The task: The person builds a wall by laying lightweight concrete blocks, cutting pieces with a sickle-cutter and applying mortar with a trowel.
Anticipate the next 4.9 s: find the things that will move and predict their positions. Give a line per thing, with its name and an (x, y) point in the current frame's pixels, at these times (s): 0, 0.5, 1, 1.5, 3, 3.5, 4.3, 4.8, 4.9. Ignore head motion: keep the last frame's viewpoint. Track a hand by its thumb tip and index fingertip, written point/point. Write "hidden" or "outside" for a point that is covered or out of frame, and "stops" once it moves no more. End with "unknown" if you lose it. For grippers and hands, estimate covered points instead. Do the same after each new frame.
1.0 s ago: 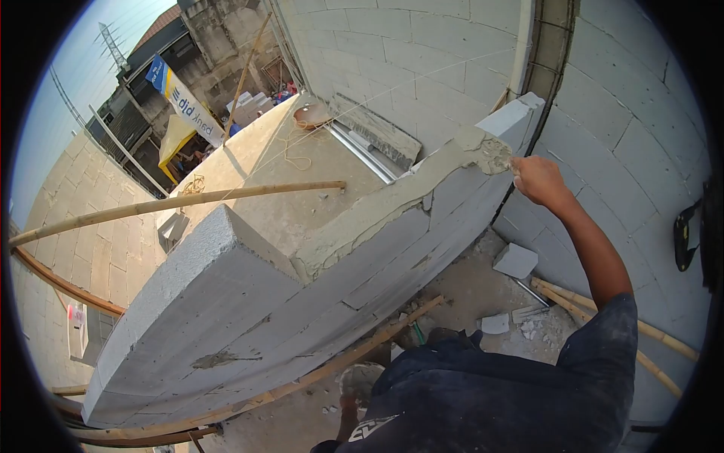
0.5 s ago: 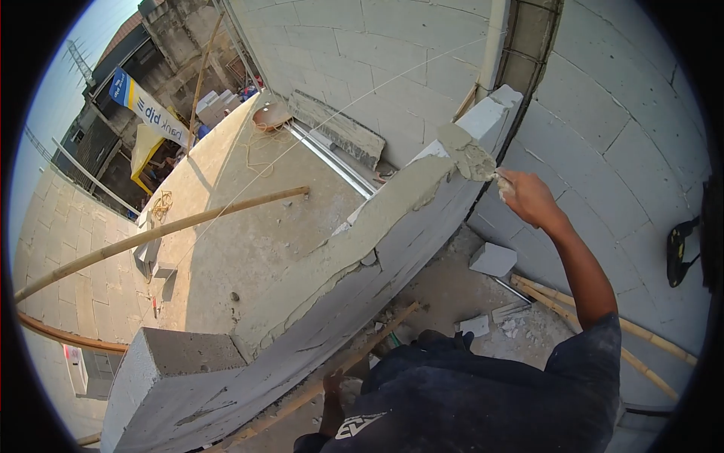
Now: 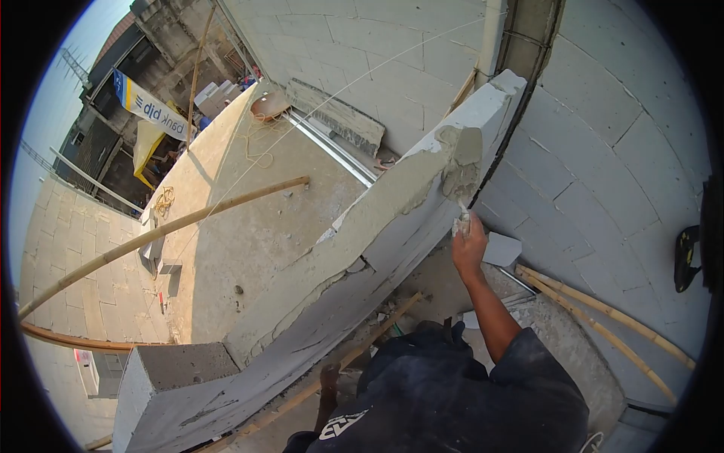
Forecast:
mortar trowel with wooden handle: (462, 185) (453, 178) (470, 212) hidden (199, 211) (309, 390) (320, 387) (299, 407) (293, 396)
left hand: (340, 363)/(332, 364) (345, 374)/(336, 374) (352, 367)/(347, 368) (371, 353)/(361, 354) (391, 405)/(392, 411) (333, 416)/(332, 416) (351, 436)/(349, 437) (345, 420)/(347, 422) (347, 423)/(348, 425)
right hand: (456, 225)/(468, 210) (458, 235)/(468, 213) (474, 250)/(483, 235) (601, 19)/outside (197, 180)/(209, 173) outside/(368, 413) (350, 409)/(349, 398) (328, 421)/(324, 419) (317, 406)/(315, 406)

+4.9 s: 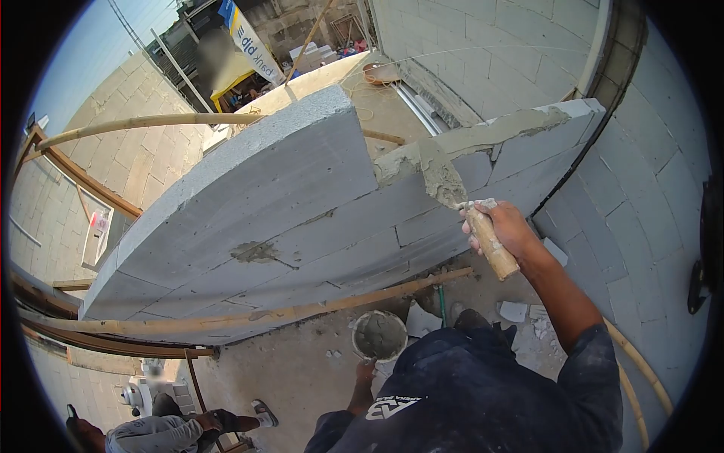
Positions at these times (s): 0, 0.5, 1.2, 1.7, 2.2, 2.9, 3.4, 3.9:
mortar trowel with wooden handle: (454, 196) (419, 196) (417, 185) (467, 175) (415, 191) (416, 189) (488, 158) (470, 156)
right hand: (477, 205)/(467, 215) (435, 202)/(438, 222) (431, 188)/(442, 205) (477, 183)/(480, 202) (430, 195)/(445, 210) (433, 202)/(444, 208) (500, 176)/(511, 186) (485, 169)/(496, 176)

